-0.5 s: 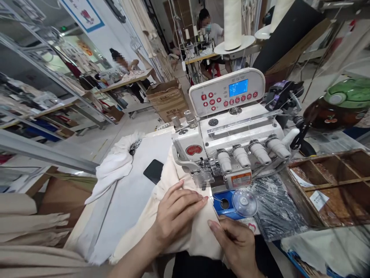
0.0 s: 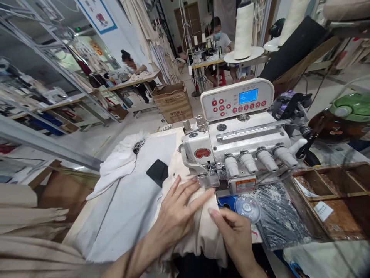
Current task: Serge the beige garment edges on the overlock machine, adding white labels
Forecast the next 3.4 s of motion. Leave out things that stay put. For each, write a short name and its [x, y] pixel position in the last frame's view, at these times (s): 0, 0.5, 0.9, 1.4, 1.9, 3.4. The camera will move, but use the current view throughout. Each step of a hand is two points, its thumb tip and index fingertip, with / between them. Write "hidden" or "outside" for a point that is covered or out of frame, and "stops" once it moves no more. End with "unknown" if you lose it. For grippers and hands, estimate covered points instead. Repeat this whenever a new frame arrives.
beige garment: [188, 224] [158, 229] [155, 221] [163, 219] [161, 264] [162, 199]
left hand: [190, 200]/[208, 187] [134, 195]/[125, 180] [196, 183]/[198, 183] [207, 262]/outside outside [149, 154]/[154, 149]
right hand: [210, 213]/[212, 233] [205, 235]/[218, 261] [206, 225]/[223, 256] outside outside unknown

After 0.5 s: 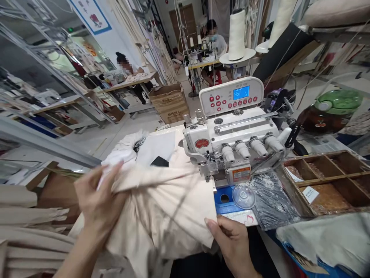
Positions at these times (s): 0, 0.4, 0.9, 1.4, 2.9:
beige garment: [165, 212] [162, 205] [167, 206] [169, 239] [168, 185]
left hand: [140, 184]/[132, 171] [197, 172]/[199, 172] [209, 241]/[203, 262] outside [155, 145]/[159, 142]
right hand: [207, 216]/[219, 238] [208, 207]/[223, 232] [212, 258]/[208, 262] outside unknown

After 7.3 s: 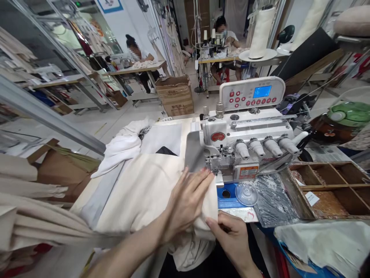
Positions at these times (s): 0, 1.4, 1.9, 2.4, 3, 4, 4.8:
beige garment: [159, 197] [129, 210] stops
white label: hidden hidden outside [192, 210] [193, 256] [205, 231] [209, 215]
left hand: [202, 183]/[214, 174] outside outside [186, 228]/[192, 230] [181, 249]/[199, 251] [204, 237]/[207, 232] [203, 211]/[204, 216]

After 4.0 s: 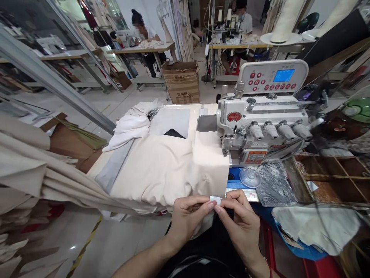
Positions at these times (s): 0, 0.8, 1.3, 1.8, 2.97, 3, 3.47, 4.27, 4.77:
beige garment: [171, 170] [171, 170] [173, 170] [173, 172] [181, 176] [181, 176] [182, 177] [182, 184] [187, 179]
white label: [216, 201] [221, 188] [229, 157] [227, 158] hidden hidden hidden hidden hidden
left hand: [217, 203]/[216, 203] [216, 183]/[215, 189] [223, 150]/[222, 149] [218, 144]/[216, 143] [178, 177]/[180, 183] [178, 177]/[180, 183] [176, 184]/[174, 192] [192, 191]/[188, 181] [182, 144]/[186, 143]
right hand: [217, 204]/[214, 208] [228, 191]/[226, 195] [234, 167]/[236, 159] [231, 162]/[229, 157] [225, 224]/[230, 218] [225, 225]/[229, 219] [225, 227]/[231, 213] [238, 253]/[240, 277] unknown

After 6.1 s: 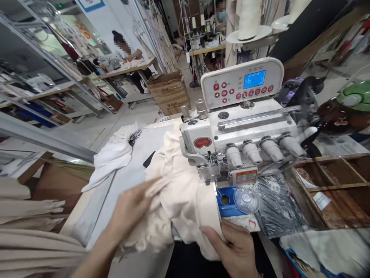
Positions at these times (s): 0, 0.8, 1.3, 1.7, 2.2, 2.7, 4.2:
beige garment: [176, 197] [175, 190] [174, 184] [167, 182] [164, 173] [161, 166] [73, 228]
left hand: [158, 188]/[163, 169] [174, 129]/[171, 120] [170, 121]/[163, 102] [202, 209]/[214, 197] [196, 198]/[202, 196] [195, 171]/[199, 174] unknown

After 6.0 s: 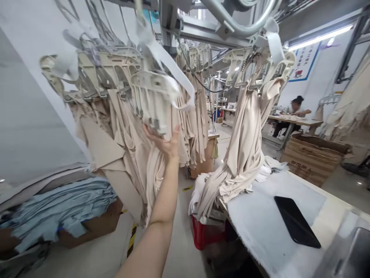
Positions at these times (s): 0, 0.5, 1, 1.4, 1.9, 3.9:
beige garment: [157, 174] [200, 200] [256, 235] [254, 228] [262, 234] outside
white plastic clip hanger: [155, 97] [252, 120] stops

